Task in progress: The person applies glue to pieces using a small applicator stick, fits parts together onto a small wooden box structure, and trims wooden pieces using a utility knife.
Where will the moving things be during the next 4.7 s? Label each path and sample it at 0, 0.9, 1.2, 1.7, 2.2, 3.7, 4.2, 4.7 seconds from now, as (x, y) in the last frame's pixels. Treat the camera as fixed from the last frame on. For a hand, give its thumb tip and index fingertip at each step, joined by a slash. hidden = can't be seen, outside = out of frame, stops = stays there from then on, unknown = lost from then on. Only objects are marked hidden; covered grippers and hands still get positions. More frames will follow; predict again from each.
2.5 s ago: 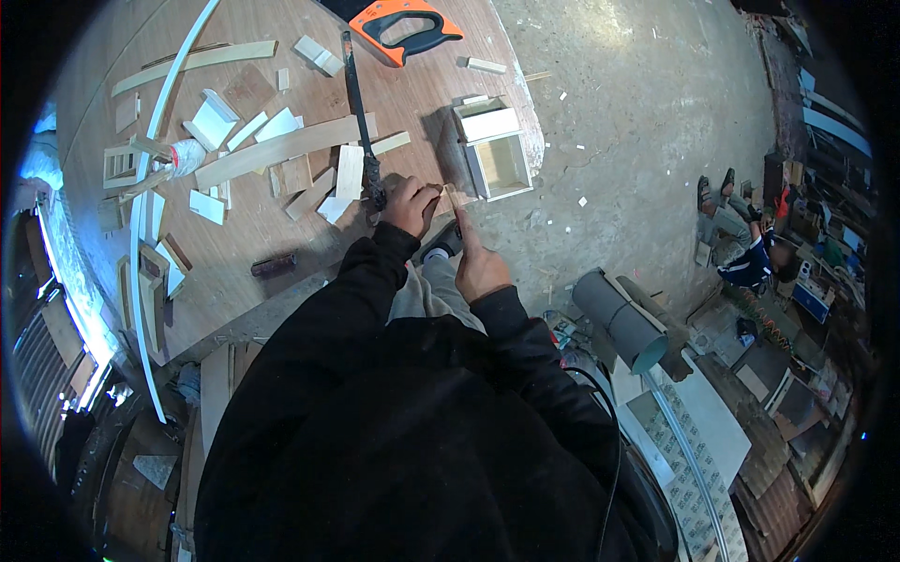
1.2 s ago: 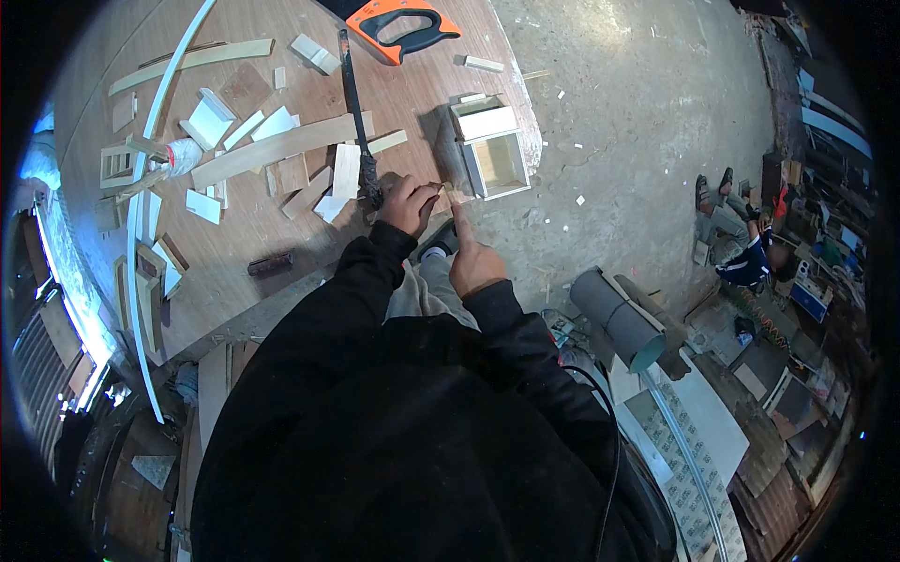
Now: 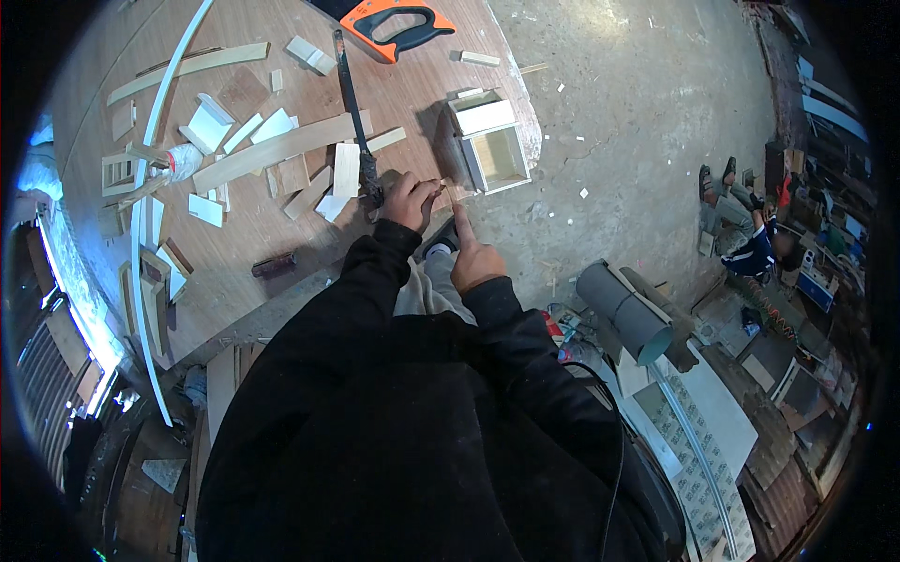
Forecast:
right hand: (465, 255)/(462, 202) (475, 252)/(475, 206) (469, 240)/(468, 197) (471, 244)/(468, 201) (481, 246)/(481, 204) (468, 244)/(469, 202) (466, 245)/(470, 200) (459, 247)/(466, 192)

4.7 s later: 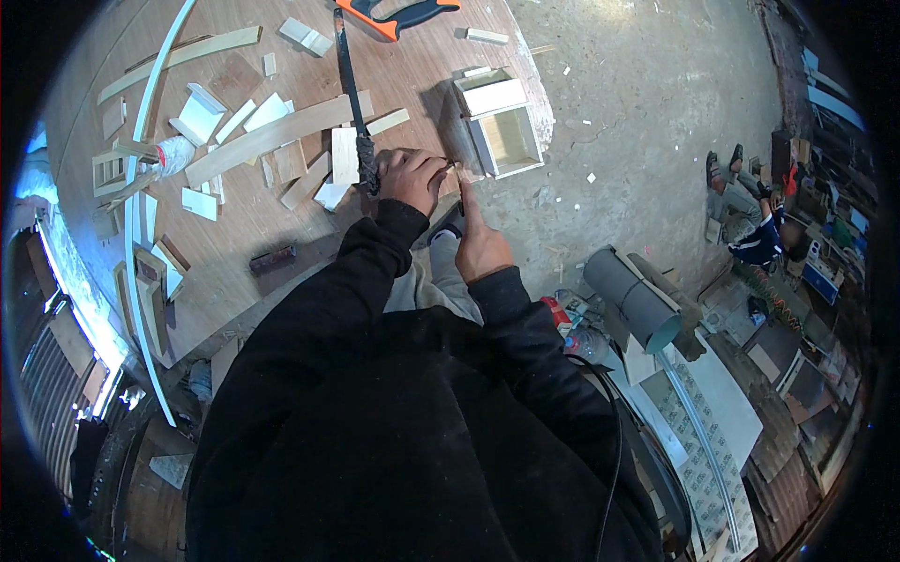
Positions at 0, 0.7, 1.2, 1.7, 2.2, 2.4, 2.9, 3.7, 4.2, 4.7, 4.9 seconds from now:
left hand: (443, 173)/(442, 166) (444, 175)/(444, 167) (441, 179)/(446, 170) (438, 179)/(445, 169) (441, 177)/(445, 169) (442, 178)/(445, 169) (442, 178)/(447, 169) (446, 180)/(446, 167) (442, 139)/(444, 126) (433, 133)/(435, 120) (432, 131)/(434, 119)

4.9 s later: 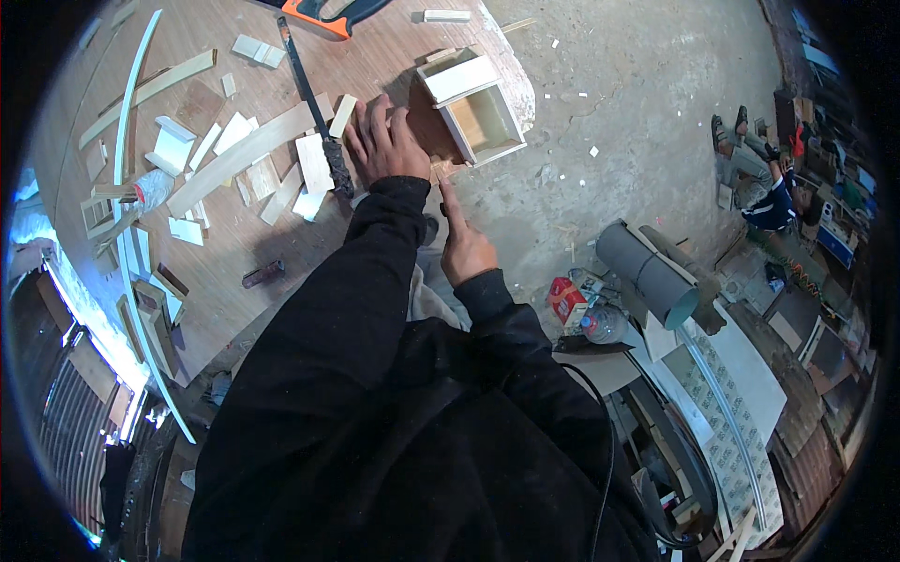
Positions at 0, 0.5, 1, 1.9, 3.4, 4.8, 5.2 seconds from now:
red utility knife: (442, 184) (442, 186) (441, 185) (456, 214) (438, 180) stops

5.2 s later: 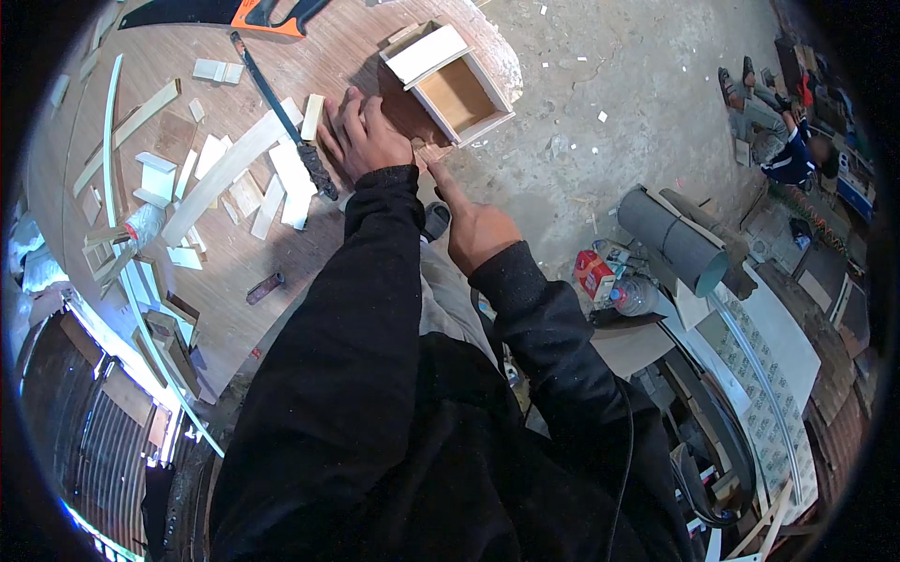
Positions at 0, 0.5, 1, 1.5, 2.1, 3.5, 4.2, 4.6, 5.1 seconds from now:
red utility knife: (433, 170) (432, 165) (433, 173) (435, 177) (437, 185) (449, 189) (358, 138) (204, 394) (204, 394)
small thin wooden piece: (420, 148) (421, 145) (423, 153) (423, 157) (423, 155) (392, 158) (247, 312) (240, 344) (303, 393)
left hand: (378, 113)/(377, 100) (378, 114)/(378, 99) (376, 117)/(379, 101) (380, 115)/(378, 99) (376, 112)/(378, 97) (387, 172)/(376, 159) (261, 319)/(236, 291) (237, 385)/(240, 341) (316, 434)/(331, 389)
right hand: (458, 219)/(440, 161) (455, 215)/(437, 161) (460, 223)/(440, 163) (461, 225)/(442, 166) (464, 227)/(444, 170) (465, 222)/(456, 174) (382, 175)/(359, 124) (282, 351)/(273, 297) (308, 421)/(348, 373)

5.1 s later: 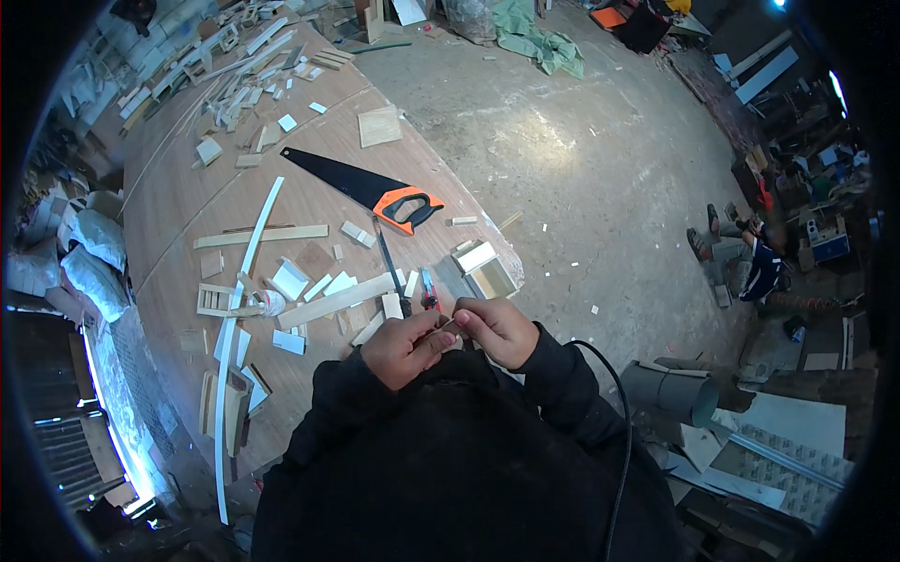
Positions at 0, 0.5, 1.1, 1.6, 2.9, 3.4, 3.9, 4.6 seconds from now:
red utility knife: (429, 294) (429, 294) (429, 294) (427, 304) (318, 296) (288, 317) (295, 329) (441, 252)
small thin wooden piece: (449, 325) (425, 315) (397, 304) (366, 324) (397, 320) (401, 329) (397, 331) (382, 297)
left hand: (453, 332)/(449, 342) (418, 318)/(412, 325) (396, 308)/(415, 317) (373, 327)/(383, 335) (393, 329)/(401, 332) (393, 334)/(405, 343) (388, 339)/(401, 346) (371, 300)/(397, 315)
right hand: (459, 314)/(461, 330) (483, 286)/(491, 289) (549, 317)/(560, 291) (434, 331)/(452, 318) (486, 343)/(471, 299) (491, 354)/(474, 313) (488, 352)/(475, 311) (545, 267)/(525, 246)

